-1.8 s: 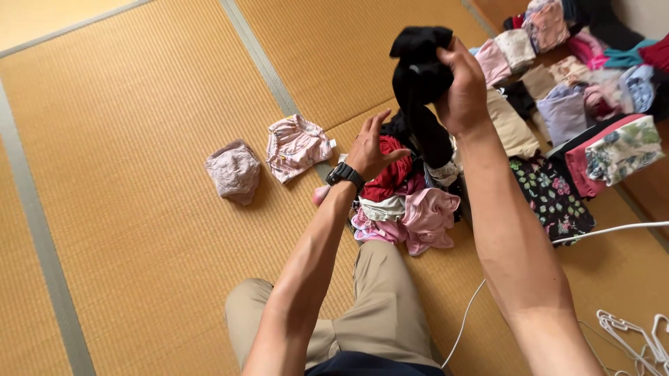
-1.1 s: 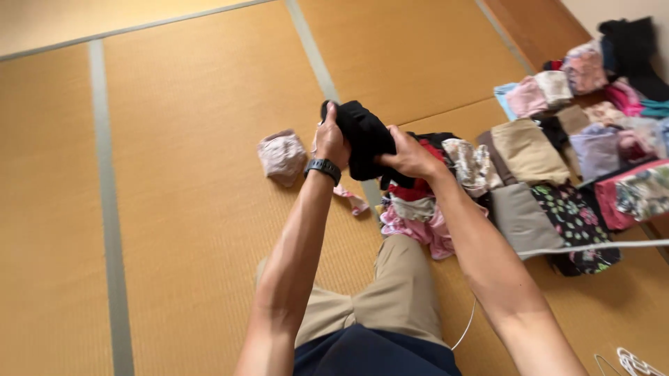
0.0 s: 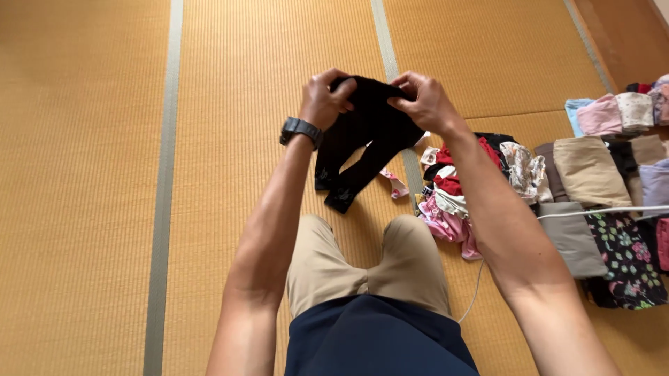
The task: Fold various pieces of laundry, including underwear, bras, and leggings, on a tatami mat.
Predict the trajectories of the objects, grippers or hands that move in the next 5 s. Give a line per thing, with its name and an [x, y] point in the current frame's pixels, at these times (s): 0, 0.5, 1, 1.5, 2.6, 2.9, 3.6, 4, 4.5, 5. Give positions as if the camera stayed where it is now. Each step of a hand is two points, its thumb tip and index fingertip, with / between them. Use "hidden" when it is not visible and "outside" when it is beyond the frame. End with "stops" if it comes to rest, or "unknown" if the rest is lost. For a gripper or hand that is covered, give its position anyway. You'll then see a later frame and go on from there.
black leggings with unicorn print: [366, 123] [370, 125] [350, 125] [333, 93] [355, 129] [345, 121] [336, 106] [359, 100] [364, 92] [357, 93]
left hand: [355, 85]/[354, 80] [325, 80]/[322, 77] [300, 91]/[303, 85] [278, 50]/[281, 47] [335, 70]/[334, 85] [331, 68]/[319, 60] [331, 53]/[324, 42] [314, 92]/[322, 122] [325, 87]/[344, 99] [322, 87]/[336, 100]
right hand: [393, 98]/[392, 88] [398, 100]/[395, 93] [386, 113]/[387, 104] [391, 58]/[384, 57] [356, 80]/[342, 68] [364, 80]/[361, 73] [362, 68]/[357, 58] [373, 35]/[370, 32] [382, 29]/[380, 27] [382, 29]/[379, 25]

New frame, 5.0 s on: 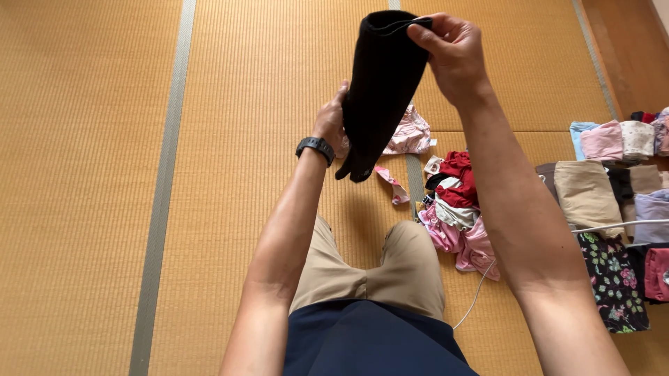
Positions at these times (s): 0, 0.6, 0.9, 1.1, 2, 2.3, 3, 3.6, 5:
black leggings with unicorn print: [379, 92] [346, 87] [297, 99] [281, 103] [302, 202] [305, 208] [299, 198] [303, 182] [288, 157]
left hand: [344, 84]/[356, 98] [306, 102]/[302, 99] [264, 111]/[265, 109] [251, 110]/[251, 106] [295, 231]/[299, 225] [306, 241]/[310, 241] [311, 237]/[317, 233] [307, 210]/[302, 208] [287, 172]/[282, 169]
right hand: [416, 29]/[413, 25] [388, 24]/[389, 19] [332, 38]/[333, 28] [317, 40]/[318, 16] [347, 207]/[341, 203] [338, 216]/[333, 215] [329, 202]/[325, 198] [302, 154]/[301, 148] [301, 162]/[296, 156]

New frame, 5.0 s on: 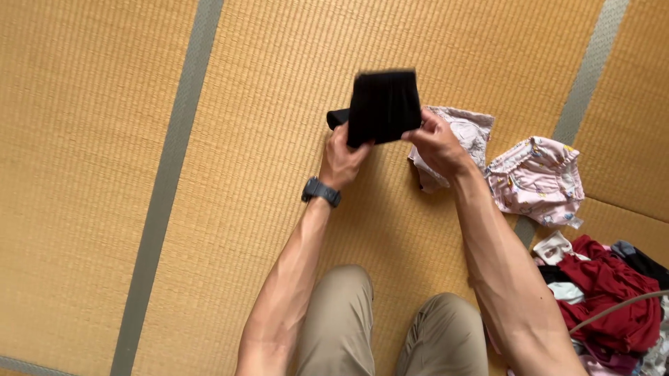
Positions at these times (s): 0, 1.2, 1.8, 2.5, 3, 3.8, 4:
black leggings with unicorn print: [383, 107] [374, 183] [376, 197] [373, 203] [380, 218] [407, 239] [421, 248]
left hand: [370, 138]/[362, 121] [360, 152]/[361, 142] [357, 184]/[370, 171] [354, 178]/[350, 170] [370, 250]/[369, 229] [401, 250]/[401, 228] [420, 247]/[414, 225]
right hand: [404, 134]/[398, 112] [362, 187]/[359, 168] [385, 171]/[386, 166] [398, 170]/[395, 170] [395, 216]/[404, 207] [408, 242]/[410, 226] [419, 248]/[412, 241]

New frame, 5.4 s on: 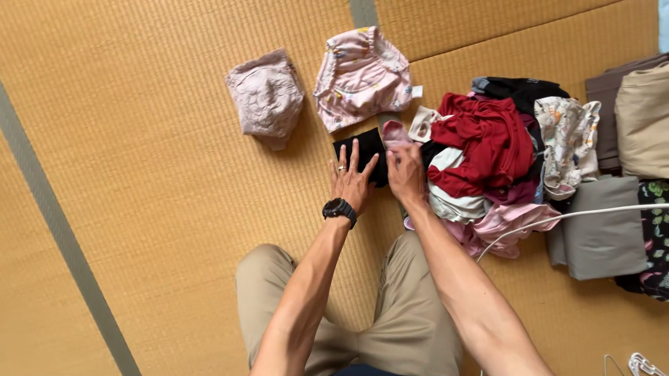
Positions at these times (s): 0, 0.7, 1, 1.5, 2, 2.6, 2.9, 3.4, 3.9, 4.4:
black leggings with unicorn print: [362, 155] [373, 170] stops
white printed camisole with black straps: [566, 144] [566, 144] [566, 144] [566, 144] [574, 142] [621, 176] [576, 218] [325, 207] [264, 255] [162, 190]
small pink sock: [395, 137] [390, 146] [411, 142] [416, 176] [432, 202] stops
left hand: [375, 181]/[378, 152] [400, 166]/[397, 159] [408, 143]/[399, 142] [430, 188]/[427, 178] [479, 194]/[479, 190] [544, 200]/[546, 172] [530, 191]/[532, 182] [168, 221]/[175, 203] [172, 270]/[95, 263] outside
right hand: [388, 154]/[390, 150] [425, 142]/[426, 146] [426, 142]/[425, 132] [448, 185]/[451, 181] [545, 181]/[575, 170] [666, 177]/[657, 164] outside [432, 197]/[442, 174] [336, 280]/[335, 246] [317, 162]/[361, 157]

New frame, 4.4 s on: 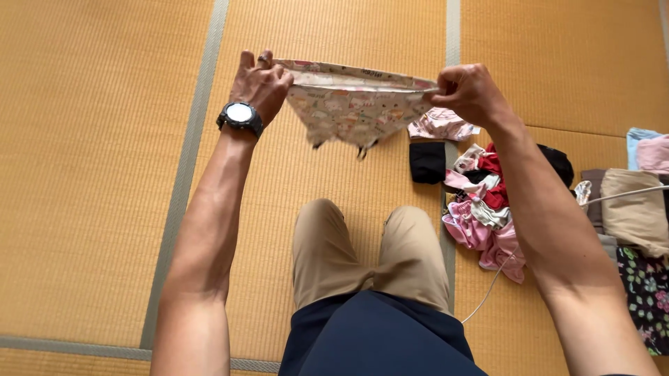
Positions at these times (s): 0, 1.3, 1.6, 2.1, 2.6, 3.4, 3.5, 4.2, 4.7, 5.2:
white printed camisole with black straps: [355, 107] [330, 89] [335, 97] [352, 121] [333, 139] [346, 129] [346, 135] [332, 125] [340, 199] [339, 205]
left hand: [282, 90]/[281, 84] [262, 75]/[259, 71] [260, 77]/[257, 74] [311, 101]/[320, 95] [342, 107]/[338, 102] [311, 136]/[312, 128] [310, 137]/[309, 130] [308, 132]/[309, 128] [318, 222]/[318, 223] [340, 170]/[337, 163]
right hand: [428, 98]/[443, 101] [405, 73]/[417, 71] [412, 70]/[416, 67] [385, 76]/[386, 71] [340, 114]/[336, 109] [373, 126]/[371, 114] [372, 132]/[367, 122] [360, 132]/[360, 128] [357, 232]/[353, 230] [342, 207]/[346, 208]

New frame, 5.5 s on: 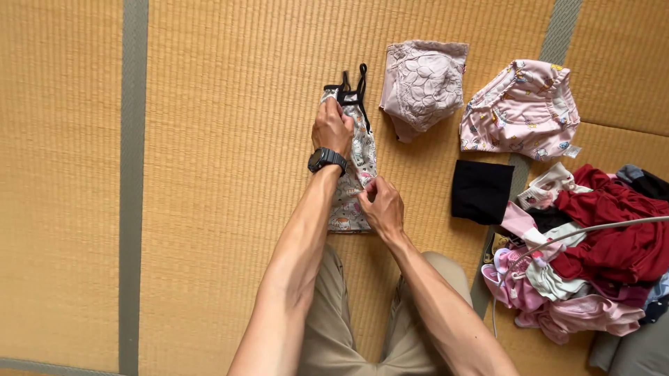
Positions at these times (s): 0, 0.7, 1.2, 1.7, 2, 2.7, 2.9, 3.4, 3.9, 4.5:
white printed camisole with black straps: [353, 162] [348, 166] [343, 87] [331, 139] [333, 145] [327, 134] [330, 145] [334, 152] [329, 144] [342, 165]
left hand: [340, 115]/[339, 112] [337, 139]/[319, 131] [329, 78]/[326, 76] [331, 165]/[318, 166] [333, 178]/[323, 175] [341, 189]/[335, 161] [330, 192]/[334, 177] [314, 145]/[315, 156] [309, 145]/[290, 141] [337, 161]/[335, 137]
right hand: [364, 190]/[372, 191] [357, 168]/[375, 157] [361, 95]/[373, 88] [346, 170]/[359, 155] [350, 181]/[357, 176] [348, 177]/[337, 162] [344, 178]/[341, 170] [345, 154]/[351, 144] [324, 174]/[319, 140] [345, 171]/[343, 151]

